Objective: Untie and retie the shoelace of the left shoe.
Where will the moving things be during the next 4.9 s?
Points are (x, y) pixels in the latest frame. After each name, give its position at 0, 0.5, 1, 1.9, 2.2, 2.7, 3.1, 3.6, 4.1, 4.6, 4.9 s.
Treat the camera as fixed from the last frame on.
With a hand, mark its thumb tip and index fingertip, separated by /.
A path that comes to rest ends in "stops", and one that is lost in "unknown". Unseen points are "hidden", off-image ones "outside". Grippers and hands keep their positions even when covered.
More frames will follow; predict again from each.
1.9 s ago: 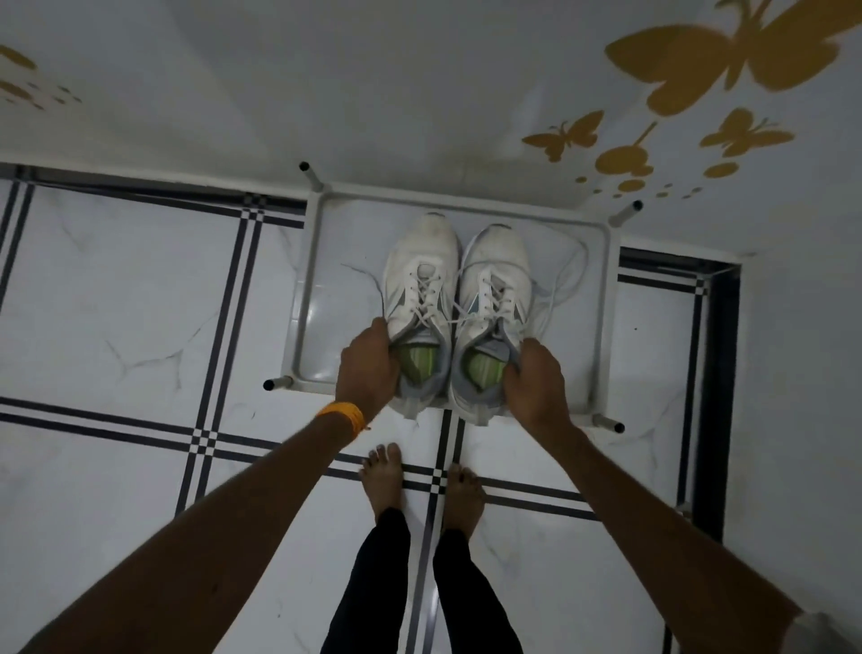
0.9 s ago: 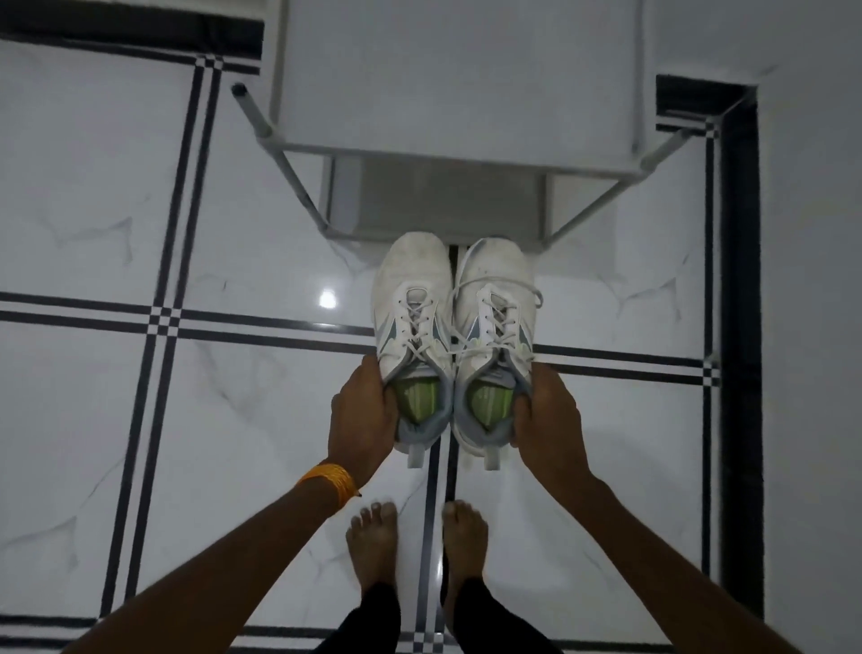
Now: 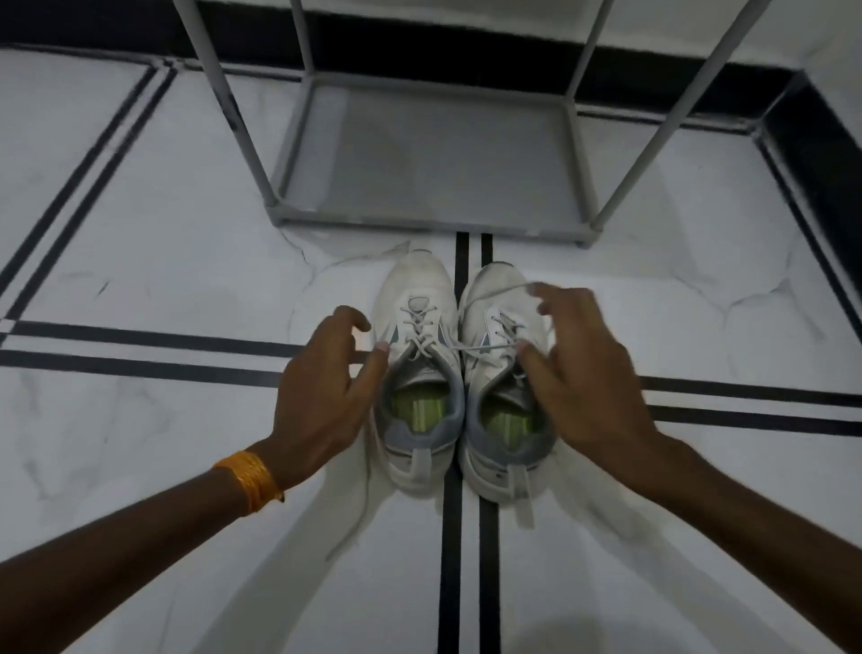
white sneaker with green insole: (418, 371) (418, 384) (413, 397) (416, 428) (417, 434) (415, 421) (413, 433) (415, 429) (412, 429) (413, 421) (417, 398)
left hand: (388, 337)/(369, 332) (399, 335)/(390, 350) (420, 370)/(395, 373) (481, 363)/(447, 368) (497, 347)/(452, 351) (471, 257)/(421, 298) (453, 293)/(449, 279) (469, 263)/(456, 230) (443, 245)/(448, 282) (409, 221)/(386, 262) (299, 311)/(261, 332)
right hand: (519, 334)/(532, 278) (450, 351)/(443, 363) (428, 381)/(473, 372) (477, 322)/(520, 344) (477, 265)/(513, 293) (494, 257)/(478, 229) (488, 211)/(494, 247) (500, 108)/(493, 122) (460, 235)/(465, 223) (496, 260)/(501, 249) (590, 343)/(587, 338)

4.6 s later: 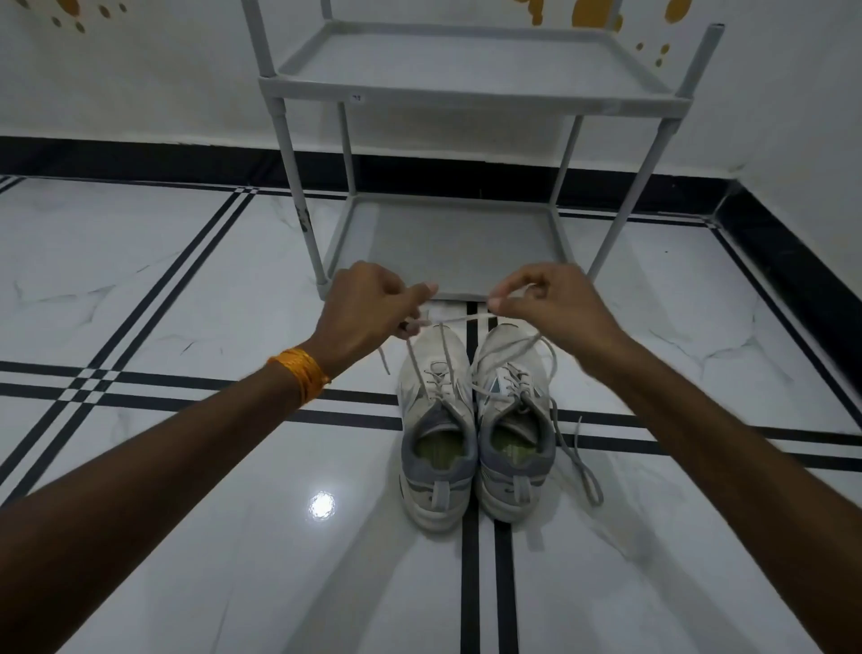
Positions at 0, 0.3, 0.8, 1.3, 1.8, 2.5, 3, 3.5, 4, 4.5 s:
left hand: (432, 281)/(416, 311) (347, 356)/(318, 370) (421, 399)/(421, 397) (383, 417)/(410, 390) (394, 389)/(373, 406) (425, 358)/(438, 356) (456, 375)/(441, 355) (445, 369)/(439, 371) (450, 383)/(449, 367) (440, 372)/(445, 380)
right hand: (492, 305)/(495, 298) (577, 380)/(572, 375) (461, 412)/(463, 411) (489, 406)/(482, 413) (476, 399)/(495, 407) (465, 364)/(449, 356) (455, 379)/(450, 372) (451, 386)/(452, 371) (459, 382)/(449, 371) (457, 374)/(455, 383)

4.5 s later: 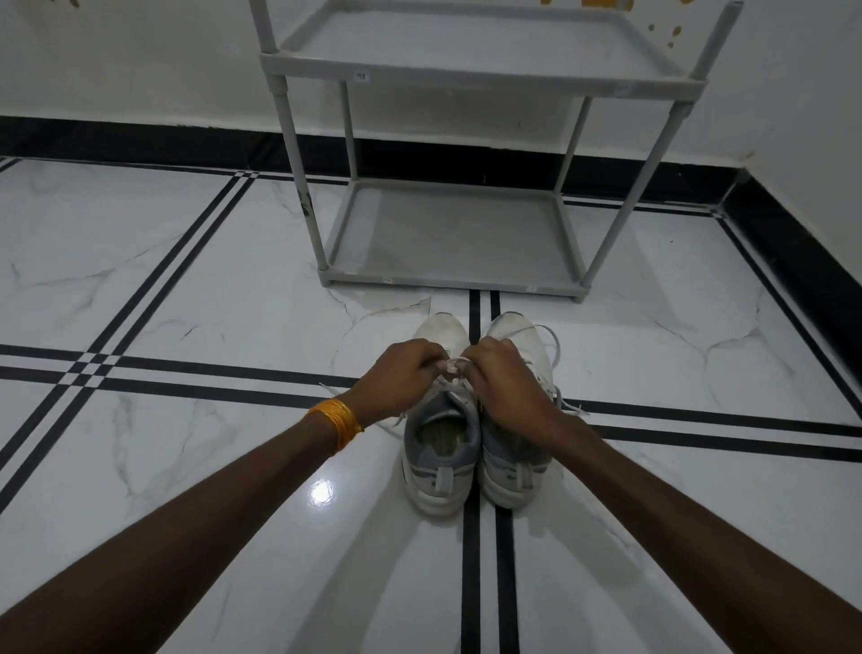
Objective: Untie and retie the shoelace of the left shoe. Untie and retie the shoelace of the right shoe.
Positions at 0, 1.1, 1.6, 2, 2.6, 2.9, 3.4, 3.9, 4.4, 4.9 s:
white sneaker with green insole: (442, 410) (440, 410) (440, 410) (441, 411) (440, 411) (441, 411) (440, 412) (430, 412) (389, 400) (384, 394)
white sneaker with green insole: (510, 437) (510, 437) (510, 437) (510, 437) (510, 437) (510, 437) (510, 437) (510, 437) (510, 437) (515, 400)
left hand: (443, 359)/(448, 368) (400, 386)/(407, 381) (384, 370)/(385, 374) (363, 387)/(364, 390) (381, 383)/(377, 369) (439, 384)/(454, 361) (412, 419)/(413, 401) (384, 414)/(392, 396) (355, 393)/(356, 376) (508, 398)/(503, 393)
right hand: (460, 361)/(459, 371) (509, 390)/(512, 395) (506, 373)/(514, 382) (523, 388)/(515, 376) (511, 378)/(517, 368) (463, 409)/(458, 387) (483, 406)/(476, 392) (475, 417)/(479, 410) (448, 393)/(442, 361) (531, 407)/(528, 396)

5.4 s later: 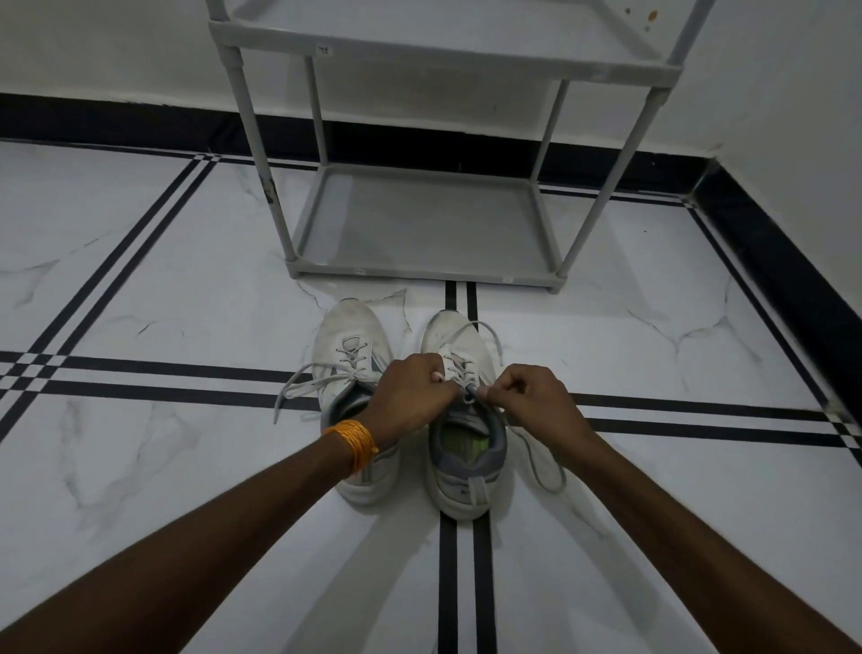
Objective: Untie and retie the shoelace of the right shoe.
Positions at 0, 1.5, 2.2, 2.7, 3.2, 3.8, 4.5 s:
white sneaker with green insole: (463, 410) (494, 438) (494, 433) (496, 437) (490, 430) (471, 418) (472, 422)
left hand: (452, 384)/(438, 392) (509, 355)/(493, 340) (485, 344)/(483, 331) (491, 328)/(481, 308) (486, 312)/(487, 344) (385, 349)/(375, 351) (452, 384)/(447, 388)
right hand: (477, 390)/(496, 401) (472, 270)/(507, 298) (518, 285)/(519, 306) (542, 219)/(554, 236) (505, 296)/(503, 306) (586, 383)/(597, 373) (486, 386)/(490, 387)

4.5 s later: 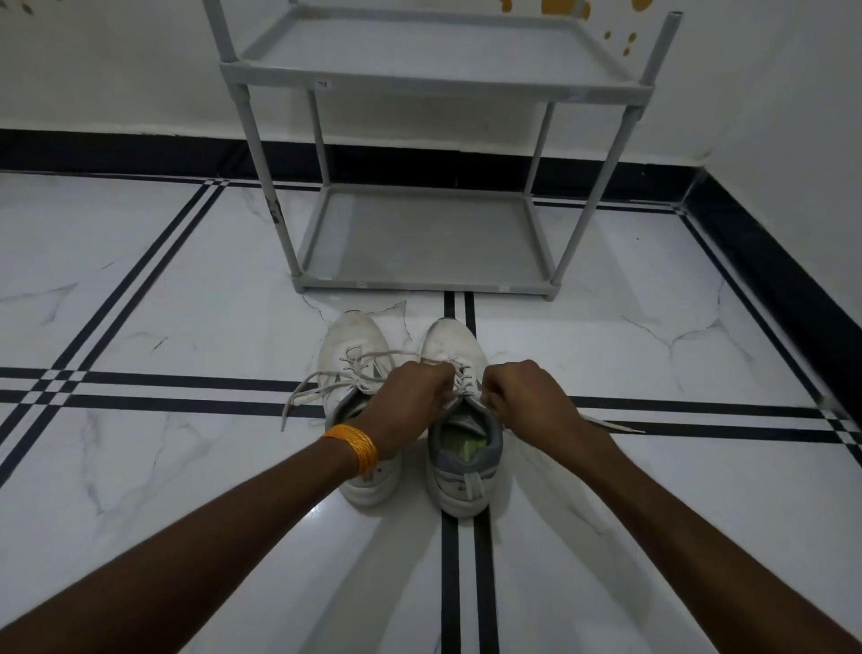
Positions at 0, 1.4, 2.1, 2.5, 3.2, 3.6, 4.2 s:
left hand: (449, 387)/(444, 391) (449, 357)/(462, 356) (464, 371)/(461, 362) (463, 366)/(459, 369) (460, 371)/(466, 358) (448, 376)/(457, 383) (453, 380)/(458, 383)
right hand: (481, 388)/(486, 389) (476, 368)/(468, 358) (469, 377)/(467, 370) (464, 377)/(469, 360) (467, 375)/(464, 353) (466, 368)/(469, 370) (464, 370)/(473, 371)

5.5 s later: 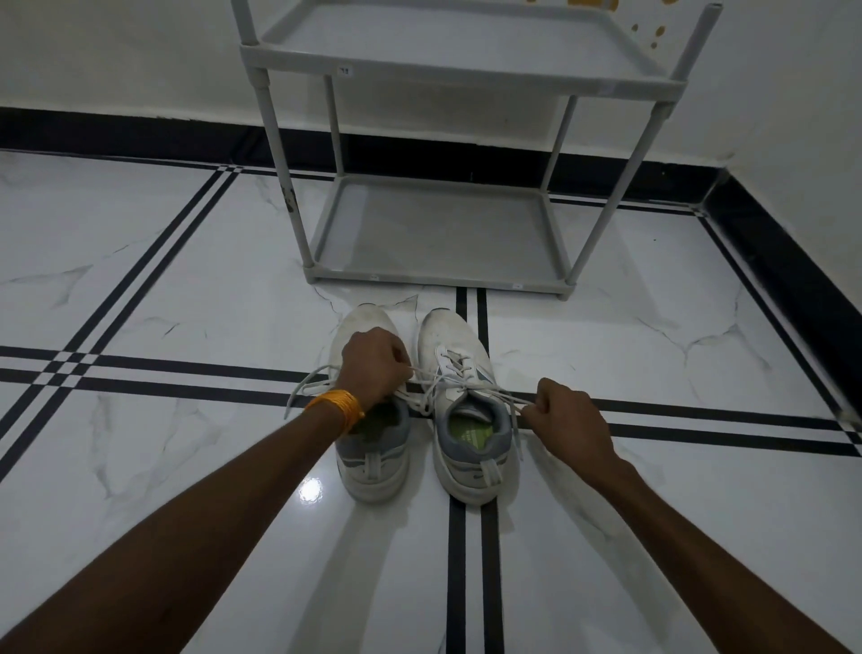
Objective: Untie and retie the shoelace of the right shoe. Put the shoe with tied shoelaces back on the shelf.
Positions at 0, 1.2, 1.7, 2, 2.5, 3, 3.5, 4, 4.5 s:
white sneaker with green insole: (373, 414) (373, 414) (373, 414) (373, 414) (373, 414) (383, 384) (403, 189) hidden outside
white sneaker with green insole: (465, 402) (466, 404) (471, 407) (471, 408) (469, 408) (459, 396) (488, 327) outside outside
left hand: (406, 366)/(406, 365) (453, 398)/(461, 374) (452, 386)/(453, 374) (449, 387)/(449, 378) (430, 372)/(431, 346) (370, 402)/(360, 386) (379, 332)/(379, 302) outside outside
right hand: (534, 404)/(545, 413) (489, 393)/(495, 394) (500, 414)/(513, 414) (498, 396)/(508, 411) (498, 387)/(504, 395) (484, 400)/(489, 407) (526, 349)/(519, 340) outside outside

